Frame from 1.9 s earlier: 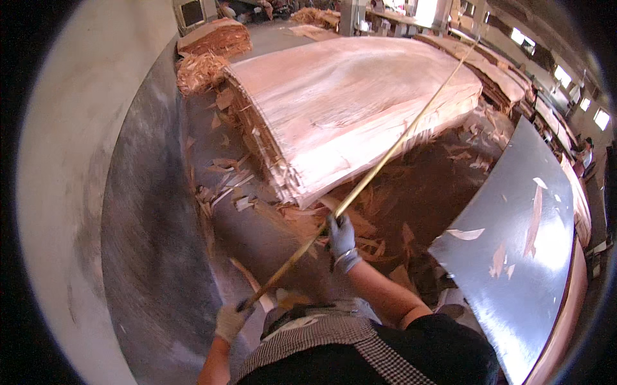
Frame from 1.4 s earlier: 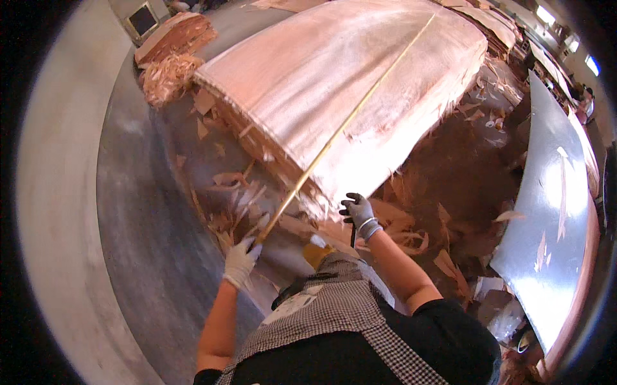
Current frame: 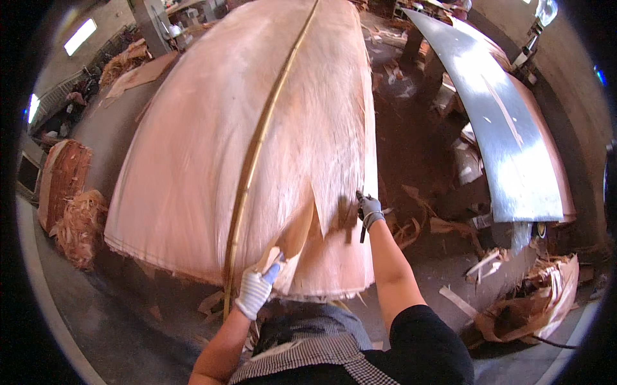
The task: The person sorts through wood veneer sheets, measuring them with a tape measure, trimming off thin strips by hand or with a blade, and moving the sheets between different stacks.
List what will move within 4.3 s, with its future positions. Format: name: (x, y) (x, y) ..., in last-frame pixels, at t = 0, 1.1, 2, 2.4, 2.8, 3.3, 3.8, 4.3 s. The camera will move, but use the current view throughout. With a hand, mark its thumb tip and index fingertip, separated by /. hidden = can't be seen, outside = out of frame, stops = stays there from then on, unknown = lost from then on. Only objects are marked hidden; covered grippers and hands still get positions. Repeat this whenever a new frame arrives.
long bamboo pole: (262, 127) (262, 127) (236, 180) (237, 169) (296, 140) (413, 180) (504, 198) (547, 185)
large veneer sheet: (260, 144) (206, 128) (217, 138) (196, 151) (219, 134) (270, 145) (388, 143) (475, 143)
small black knife: (363, 227) hidden hidden (214, 309) (291, 323) (391, 365) (483, 330) (544, 285)
left hand: (276, 268)/(275, 256) (176, 261)/(177, 252) (158, 254)/(161, 252) (161, 283)/(178, 291) (119, 254)/(131, 243) (170, 282)/(178, 272) (308, 264)/(311, 259) (443, 236)/(440, 235)
right hand: (356, 191)/(359, 199) (177, 149)/(182, 149) (232, 301)/(232, 297) (210, 264)/(216, 271) (293, 285)/(300, 290) (408, 333)/(409, 336) (496, 302)/(495, 303) (550, 261)/(550, 263)

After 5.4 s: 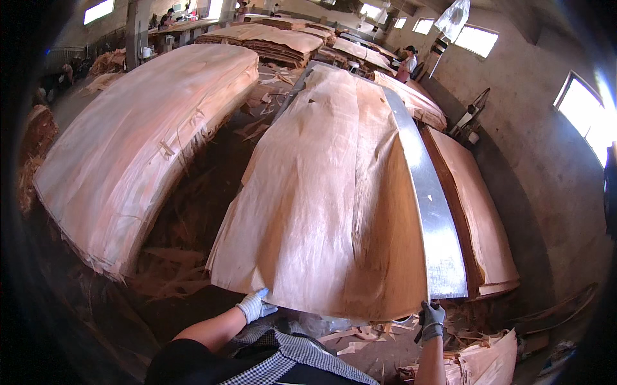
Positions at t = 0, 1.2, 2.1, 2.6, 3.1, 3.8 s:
long bamboo pole: (419, 212) (423, 213) (422, 203) (402, 312) (427, 294) (442, 296)
large veneer sheet: (328, 183) (330, 199) (348, 179) (340, 189) (359, 175) (379, 177)
left hand: (267, 288)/(270, 289) (281, 267)/(281, 270) (276, 267)/(277, 271) (274, 268)/(274, 272) (273, 268)/(271, 269) (266, 267)/(262, 267)
right hand: (423, 302)/(425, 306) (429, 283)/(429, 286) (427, 291)/(428, 292) (400, 346)/(401, 347) (426, 303)/(425, 306) (442, 304)/(443, 307)

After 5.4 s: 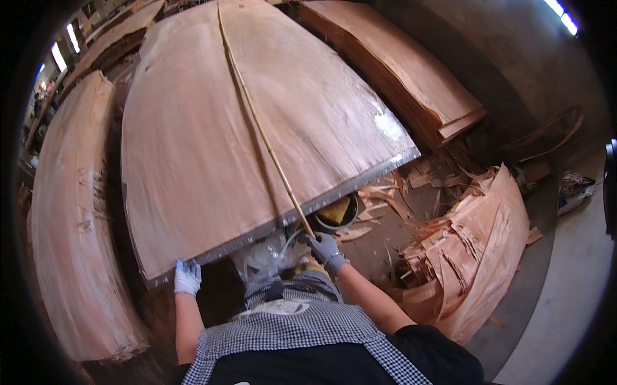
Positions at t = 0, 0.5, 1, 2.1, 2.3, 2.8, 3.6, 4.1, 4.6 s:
long bamboo pole: (256, 120) (262, 130) (232, 105) (220, 115) (224, 113) (217, 111) (220, 107) (217, 116) (218, 112)
large veneer sheet: (246, 130) (187, 154) (172, 149) (175, 137) (183, 128) (168, 139) (145, 189) (167, 143) (190, 119)
left hand: (177, 260)/(186, 259) (185, 260)/(188, 259) (153, 269)/(155, 270) (153, 277)/(155, 278) (151, 278)/(154, 279) (158, 278)/(162, 275) (175, 265)/(177, 260) (173, 270)/(174, 268) (172, 267)/(176, 266)
right hand: (306, 237)/(310, 243) (303, 247)/(307, 256) (281, 244)/(284, 237) (268, 250)/(270, 237) (270, 251)/(272, 237) (266, 249)/(266, 237) (275, 241)/(276, 233) (275, 261)/(278, 257) (272, 263)/(275, 255)

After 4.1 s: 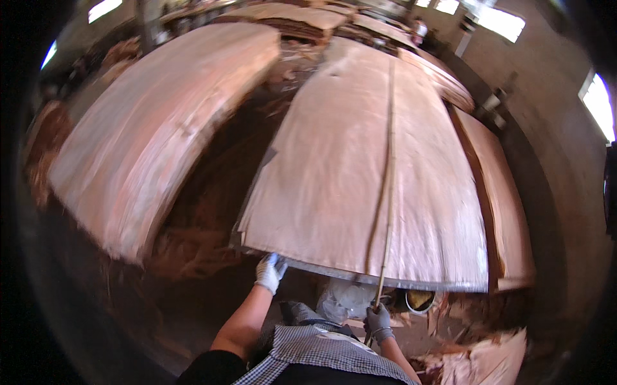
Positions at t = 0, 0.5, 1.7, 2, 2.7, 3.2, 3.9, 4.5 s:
long bamboo pole: (391, 173) (393, 171) (410, 171) stops
large veneer sheet: (362, 164) (383, 162) (374, 162) stops
left hand: (274, 253)/(274, 252) (271, 249)/(274, 251) (271, 247)/(274, 253) (312, 254)/(308, 263) (387, 305)/(386, 299) (313, 328)/(315, 324) (255, 339)/(257, 336) (369, 320)/(368, 317)
right hand: (368, 308)/(371, 308) (365, 309)/(368, 305) (409, 310)/(411, 309) (389, 334)/(390, 332) (389, 357)/(389, 352) (396, 312)/(395, 309) (396, 273)/(403, 268) outside

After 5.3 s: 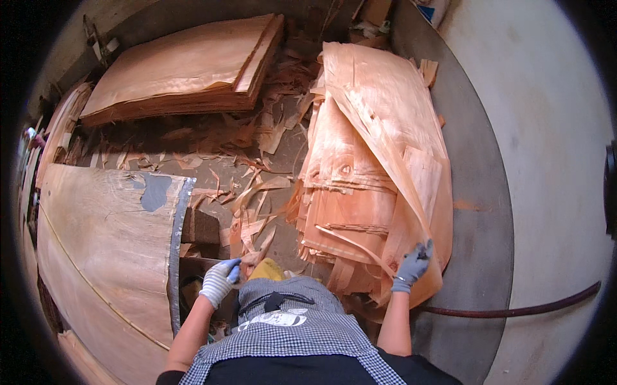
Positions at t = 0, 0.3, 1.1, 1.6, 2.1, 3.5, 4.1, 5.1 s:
small black knife: hidden hidden (432, 370) (408, 311) (386, 260) hidden (108, 159) hidden
long narrow veneer strip: (393, 168) (368, 147) (459, 269) (493, 215) (172, 130) stops
tapered veneer piece with knot: hidden hidden (392, 241) (407, 214) (355, 197) (184, 148) (140, 228) (178, 231)
left hand: (237, 270)/(238, 263) (244, 245)/(246, 240) (401, 178)/(418, 194) (400, 226)/(398, 227) (331, 189)/(331, 180) (147, 139)/(147, 142) (132, 206)/(122, 212) (166, 184)/(160, 195)
right hand: (420, 246)/(427, 241) (460, 251)/(470, 249) (456, 372)/(464, 367) (454, 277)/(466, 270) (391, 229)/(392, 230) (179, 93)/(178, 93) (109, 158)/(105, 163) (120, 178)/(121, 183)

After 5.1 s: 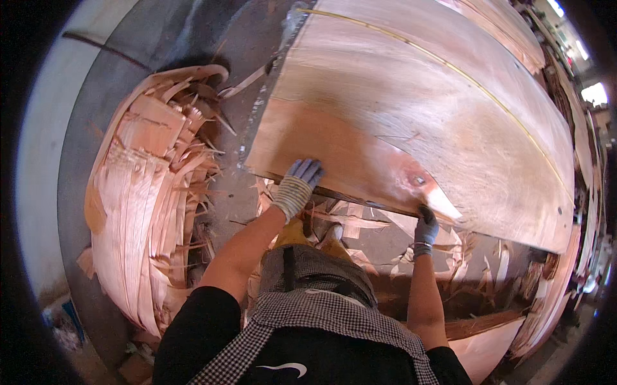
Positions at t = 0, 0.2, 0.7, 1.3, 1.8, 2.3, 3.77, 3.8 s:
small black knife: hidden hidden hidden (438, 247) (369, 180) (322, 133) (445, 231) (447, 246)
tapered veneer piece with knot: (347, 159) (348, 162) (347, 161) (349, 164) (347, 173) stops
left hand: (311, 185)/(320, 170) (316, 189)/(326, 176) (311, 190)/(320, 175) (313, 195)/(320, 174) (332, 165)/(335, 152) (289, 131)/(279, 116) (367, 164)/(365, 143) (367, 164)/(366, 143)
right hand: (423, 216)/(422, 208) (426, 214)/(426, 207) (425, 216)/(424, 206) (436, 244)/(439, 239) (372, 185)/(374, 182) (323, 138)/(326, 131) (448, 242)/(450, 236) (450, 252)/(452, 249)

